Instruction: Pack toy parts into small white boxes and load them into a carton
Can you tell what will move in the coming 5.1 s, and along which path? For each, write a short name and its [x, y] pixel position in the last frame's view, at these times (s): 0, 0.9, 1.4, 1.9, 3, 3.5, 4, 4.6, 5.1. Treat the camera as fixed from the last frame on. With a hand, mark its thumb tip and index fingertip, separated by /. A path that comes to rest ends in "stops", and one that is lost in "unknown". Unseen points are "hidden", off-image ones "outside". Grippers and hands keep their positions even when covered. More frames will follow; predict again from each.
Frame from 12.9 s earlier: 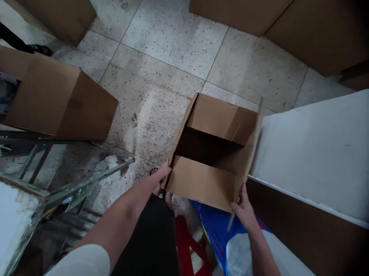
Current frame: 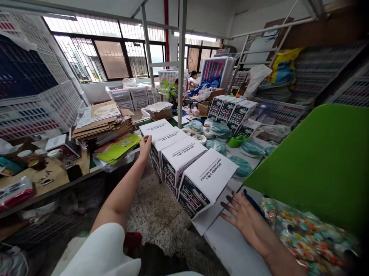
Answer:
row of three white toy boxes: [186, 165] [185, 165] [244, 197] hidden hidden hidden hidden hidden hidden
right hand: [238, 192]/[230, 190] [217, 183]/[214, 183] outside unknown

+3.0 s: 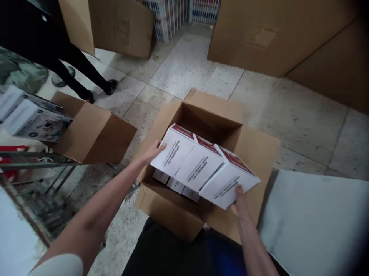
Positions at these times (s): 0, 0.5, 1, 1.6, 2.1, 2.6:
row of three white toy boxes: [202, 165] [197, 152] [190, 157] stops
left hand: [166, 144]/[165, 145] [172, 138]/[173, 140] [173, 172]/[169, 163] outside outside unknown
right hand: [236, 184]/[233, 180] [221, 156]/[220, 158] [198, 175]/[204, 174] outside outside unknown

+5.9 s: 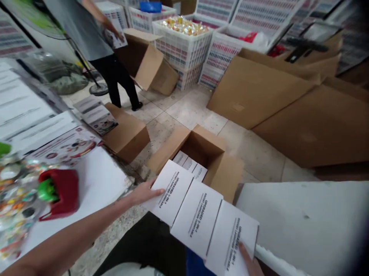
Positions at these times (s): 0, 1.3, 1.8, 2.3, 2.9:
row of three white toy boxes: [199, 217] [200, 151] [197, 154] stops
left hand: [164, 191]/[161, 179] [180, 140]/[181, 141] [184, 144]/[181, 144] [192, 142]/[188, 139] [186, 159]/[187, 153]
right hand: [234, 230]/[233, 232] [215, 159]/[223, 152] [214, 160]/[217, 160] [212, 150]/[217, 149] [195, 164]/[199, 161]

